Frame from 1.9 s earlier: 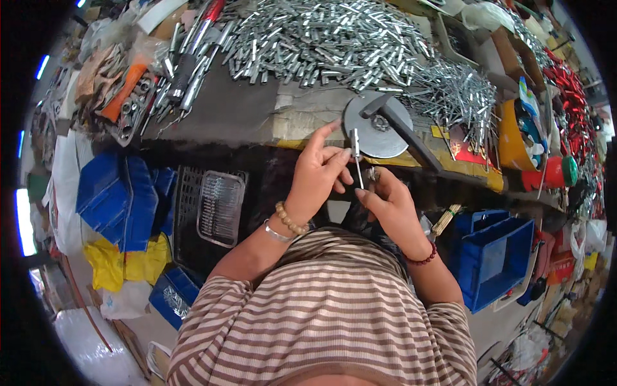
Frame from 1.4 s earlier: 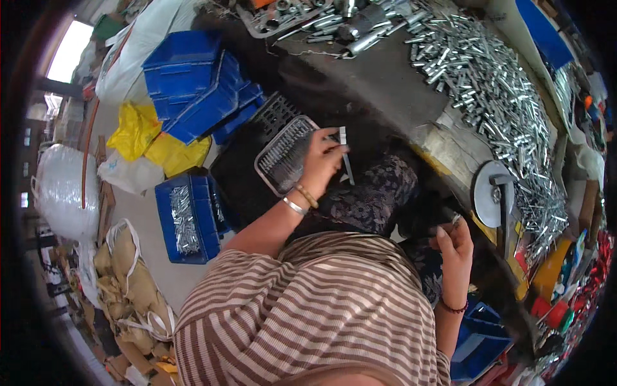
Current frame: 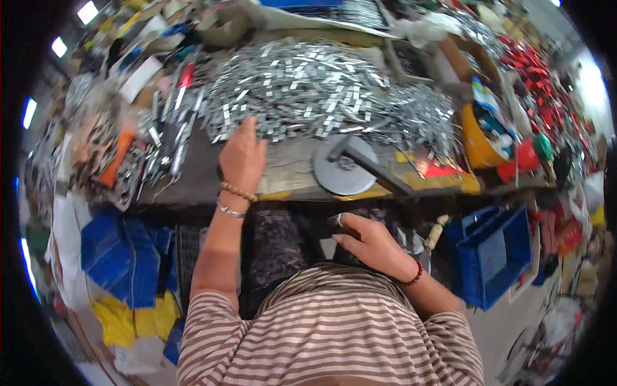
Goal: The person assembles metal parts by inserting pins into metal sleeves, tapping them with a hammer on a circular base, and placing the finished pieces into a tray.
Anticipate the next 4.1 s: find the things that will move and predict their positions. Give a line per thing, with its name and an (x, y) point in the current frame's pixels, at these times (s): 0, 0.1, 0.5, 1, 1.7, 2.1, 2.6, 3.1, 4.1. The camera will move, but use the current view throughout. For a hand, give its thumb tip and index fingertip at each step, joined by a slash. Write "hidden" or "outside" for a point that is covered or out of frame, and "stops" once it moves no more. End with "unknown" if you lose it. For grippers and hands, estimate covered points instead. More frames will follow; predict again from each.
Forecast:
silver metal sleeve: hidden (255, 132) (308, 167) (326, 178) (331, 181) stops
thin metal rod: hidden hidden (404, 157) (353, 180) (346, 182) (353, 186) (352, 186) (341, 183) (355, 181)
left hand: (261, 142)/(254, 122) (261, 138)/(255, 119) (306, 177)/(309, 164) (323, 184)/(324, 174) (327, 186)/(326, 180) stops
right hand: (339, 238)/(341, 225) (355, 233)/(358, 219) (413, 169)/(416, 159) (371, 190)/(369, 184) (364, 189)/(356, 184) (404, 156)/(408, 152) (399, 149)/(403, 147) (348, 184)/(347, 176) (373, 172)/(371, 158)

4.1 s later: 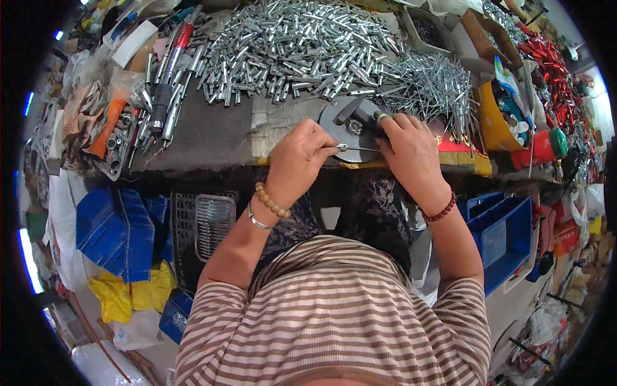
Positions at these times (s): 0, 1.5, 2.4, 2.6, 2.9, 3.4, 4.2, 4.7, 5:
silver metal sleeve: (338, 147) (336, 149) (288, 156) (234, 189) (222, 231) hidden hidden hidden hidden
thin metal rod: (362, 149) (352, 165) (304, 194) (255, 210) hidden hidden hidden hidden hidden
silver metal sleeve: hidden hidden hidden hidden hidden hidden hidden (248, 98) (243, 112)
left hand: (330, 152)/(329, 145) (330, 154)/(331, 142) (296, 174)/(279, 153) (243, 196)/(227, 186) (227, 228)/(217, 227) (212, 229)/(202, 231) (260, 89)/(245, 70) (258, 100)/(247, 91) (253, 115)/(242, 105)
right hand: (382, 140)/(381, 125) (364, 178)/(370, 168) (324, 211)/(330, 200) (331, 209)/(329, 199) (327, 210)/(324, 201) (330, 215)/(326, 205) (325, 212)/(328, 195) stops

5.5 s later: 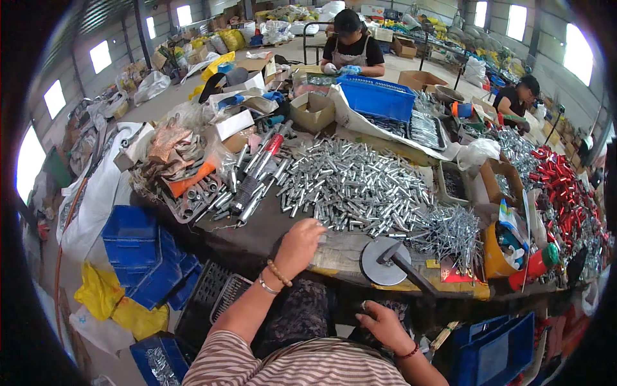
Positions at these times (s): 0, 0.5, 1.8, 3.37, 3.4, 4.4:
silver metal sleeve: (321, 228) (371, 265) (372, 265) (372, 269) stops
left hand: (317, 239)/(322, 228) (366, 268)/(373, 263) (375, 269)/(374, 262) (366, 271)/(366, 266) stops
right hand: (357, 318)/(360, 308) (363, 312)/(367, 302) (394, 282)/(398, 277) (390, 279)/(388, 270) (390, 280)/(388, 270) (423, 253)/(431, 251)

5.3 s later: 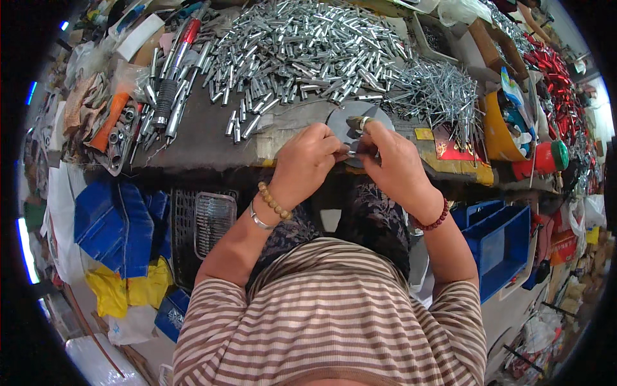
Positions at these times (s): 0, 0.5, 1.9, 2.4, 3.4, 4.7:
hammer with dark handle: (355, 124) (355, 124) (397, 151) (378, 129) (383, 132) (383, 132)
silver metal sleeve: (348, 153) (347, 151) (349, 148) (336, 148) (334, 154) hidden
thin metal rod: (362, 156) (360, 153) (371, 152) (359, 151) (342, 185) hidden
left hand: (330, 155)/(336, 148) (335, 155)/(336, 152) (339, 152)/(340, 145) (329, 153)/(329, 148) (332, 166)/(319, 138) (213, 221)/(206, 224)
right hand: (366, 154)/(364, 131) (362, 154)/(361, 128) (404, 174)/(397, 161) (383, 149)/(384, 134) (344, 205)/(353, 201) (336, 213)/(333, 209)

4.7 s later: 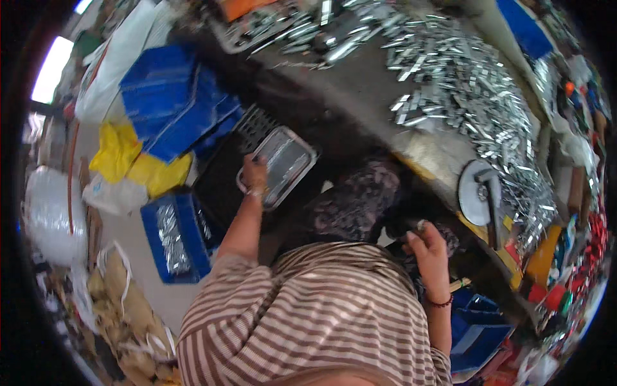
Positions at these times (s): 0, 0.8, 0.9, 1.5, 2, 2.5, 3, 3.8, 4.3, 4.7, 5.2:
silver metal sleeve: hidden (401, 101) (401, 97) (454, 179) (455, 189) stops
thin metal rod: hidden hidden hidden hidden (477, 206) (466, 201) (466, 201) (467, 208) (469, 209) (462, 199) (464, 200)
left hand: (263, 159)/(254, 157) (401, 114)/(408, 92) (416, 109)/(417, 88) (454, 186)/(458, 178) (450, 191)/(454, 184) (450, 188)/(457, 183) (450, 190)/(456, 186) (447, 189)/(455, 186) (448, 188)/(454, 184) (451, 191)/(456, 187) (452, 192)/(456, 187)
right hand: (409, 234)/(407, 229) (427, 244)/(432, 236) (441, 244)/(447, 239) (509, 191)/(508, 188) (483, 223)/(485, 218) (472, 220)/(472, 214) (470, 220)/(469, 211) (499, 204)/(504, 200) (495, 210)/(500, 208) (463, 204)/(473, 202) (466, 203)/(476, 200)

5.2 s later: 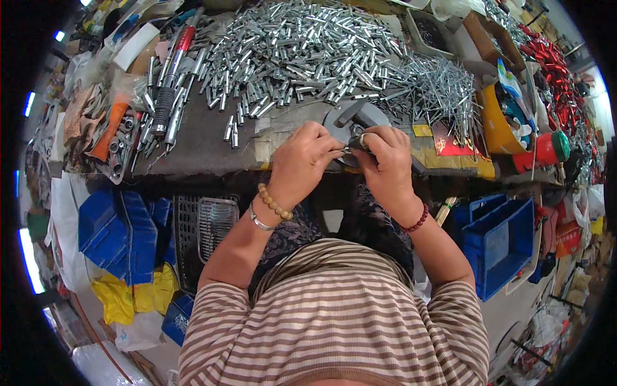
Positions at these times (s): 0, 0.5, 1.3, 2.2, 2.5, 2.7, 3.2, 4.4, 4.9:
hammer with dark handle: (368, 121) (368, 121) (380, 157) (382, 137) stops
silver metal sleeve: (343, 150) (341, 146) (339, 148) (343, 149) (340, 152) (336, 153) (238, 192) hidden hidden
thin metal rod: (354, 152) hidden hidden (357, 176) (348, 183) (347, 186) (260, 213) hidden hidden
left hand: (337, 154)/(338, 146) (334, 152)/(335, 145) (334, 151)/(337, 144) (336, 161)/(336, 133) (336, 168)/(324, 142) (343, 171)/(325, 143) (246, 198)/(234, 190) (195, 230)/(192, 232) (227, 136)/(234, 113)
right hand: (360, 152)/(363, 143) (357, 152)/(355, 141) (395, 178)/(394, 171) (362, 192)/(369, 181) (346, 202)/(348, 191) (350, 202)/(350, 188) (314, 211)/(313, 191) (320, 217)/(320, 211) (326, 219)/(327, 208)

